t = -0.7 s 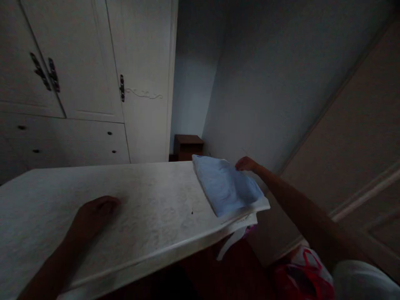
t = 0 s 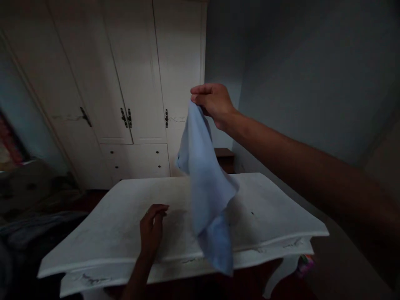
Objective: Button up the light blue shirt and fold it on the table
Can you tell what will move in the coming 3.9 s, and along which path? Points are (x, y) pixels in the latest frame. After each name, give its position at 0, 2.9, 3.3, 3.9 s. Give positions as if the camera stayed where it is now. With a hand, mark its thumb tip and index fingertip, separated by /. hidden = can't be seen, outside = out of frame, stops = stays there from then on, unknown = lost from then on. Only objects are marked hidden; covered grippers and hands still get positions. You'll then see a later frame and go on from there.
light blue shirt: (208, 183) (165, 178) (166, 229) (175, 243)
left hand: (161, 211)/(166, 208) (31, 104)/(32, 111) (104, 161)/(96, 152) (177, 219)/(164, 199)
right hand: (191, 95)/(190, 93) (255, 107)/(256, 111) unknown

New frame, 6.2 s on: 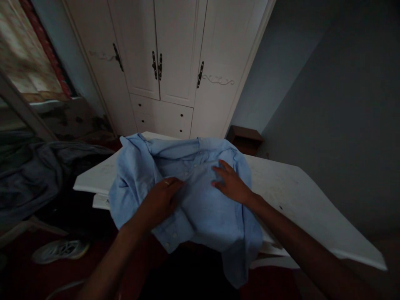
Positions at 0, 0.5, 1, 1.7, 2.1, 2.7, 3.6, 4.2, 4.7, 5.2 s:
left hand: (172, 197)/(186, 184) (142, 190)/(136, 193) (136, 182)/(139, 180) (159, 208)/(164, 200) (171, 208)/(173, 209) (176, 204)/(177, 200) (176, 198)/(182, 202) (177, 198)/(183, 200) (179, 199)/(183, 201) (181, 197)/(183, 202)
right hand: (214, 182)/(214, 167) (224, 181)/(220, 185) (230, 159)/(226, 161) (190, 194)/(186, 195) (180, 203)/(177, 207) (177, 199)/(181, 204) (183, 194)/(183, 199) (185, 194)/(184, 201) (184, 194)/(182, 198) (185, 194)/(182, 197)

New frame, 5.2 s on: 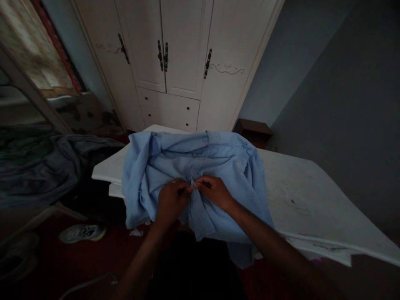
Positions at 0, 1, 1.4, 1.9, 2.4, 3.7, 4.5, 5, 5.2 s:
left hand: (192, 188)/(193, 192) (191, 186)/(192, 190) (191, 186)/(193, 191) (189, 186)/(192, 191) (190, 187)/(193, 188) (184, 187)/(186, 191) (199, 181)/(195, 181) stops
right hand: (195, 184)/(193, 187) (195, 184)/(194, 188) (193, 187)/(195, 189) (196, 188)/(195, 190) (197, 190)/(200, 192) (199, 185)/(199, 187) (220, 188)/(218, 181) (211, 172)/(205, 169) (206, 171)/(199, 168)

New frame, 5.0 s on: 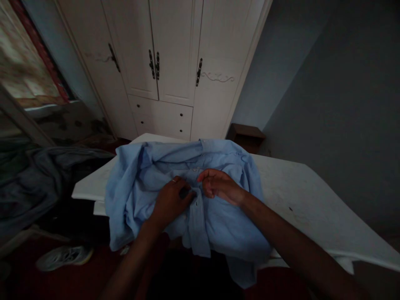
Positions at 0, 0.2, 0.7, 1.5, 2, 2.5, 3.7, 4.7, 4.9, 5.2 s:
left hand: (193, 192)/(190, 192) (191, 192)/(191, 190) (188, 188)/(191, 192) (188, 187)/(189, 190) (188, 187)/(190, 188) (188, 188)/(190, 190) (185, 189)/(185, 193) (181, 183)/(181, 184) stops
right hand: (205, 185)/(200, 181) (200, 184)/(193, 181) (194, 186)/(190, 179) (191, 187)/(189, 183) (191, 186)/(189, 182) (191, 187)/(186, 184) (190, 187)/(186, 184) (184, 194)/(184, 185) (190, 194)/(183, 185) (194, 190)/(187, 183)

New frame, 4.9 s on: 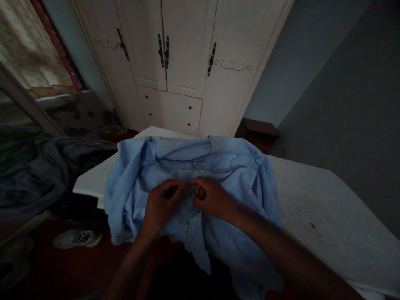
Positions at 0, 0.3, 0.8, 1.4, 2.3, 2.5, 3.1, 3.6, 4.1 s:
left hand: (184, 187)/(185, 186) (184, 186)/(185, 186) (185, 186)/(184, 185) (174, 181)/(181, 184) (183, 191)/(186, 192) (170, 197)/(179, 206) (194, 197)/(194, 190) (198, 197)/(200, 197) (191, 195)/(197, 200)
right hand: (194, 198)/(188, 187) (200, 194)/(192, 185) (200, 194)/(195, 188) (200, 194)/(196, 186) (200, 195)/(195, 186) (200, 195)/(195, 186) (200, 195)/(197, 186) (203, 194)/(200, 188) (201, 193)/(194, 188)

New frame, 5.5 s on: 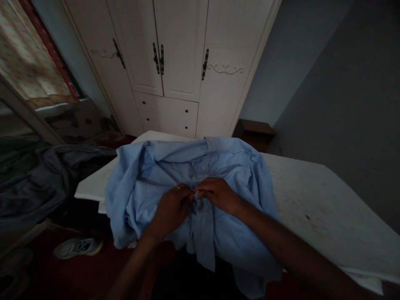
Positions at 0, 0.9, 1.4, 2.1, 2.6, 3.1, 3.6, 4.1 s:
left hand: (193, 196)/(196, 202) (191, 197)/(195, 197) (198, 199)/(195, 197) (194, 196)/(196, 197) (194, 196)/(194, 197) (194, 196)/(195, 196) (189, 192)/(188, 193) (190, 191)/(191, 189)
right hand: (195, 194)/(191, 192) (195, 194)/(192, 194) (196, 193)/(193, 194) (196, 193)/(195, 193) (196, 194)/(194, 190) (196, 193)/(189, 194) (201, 186)/(197, 191) (209, 188)/(207, 193)

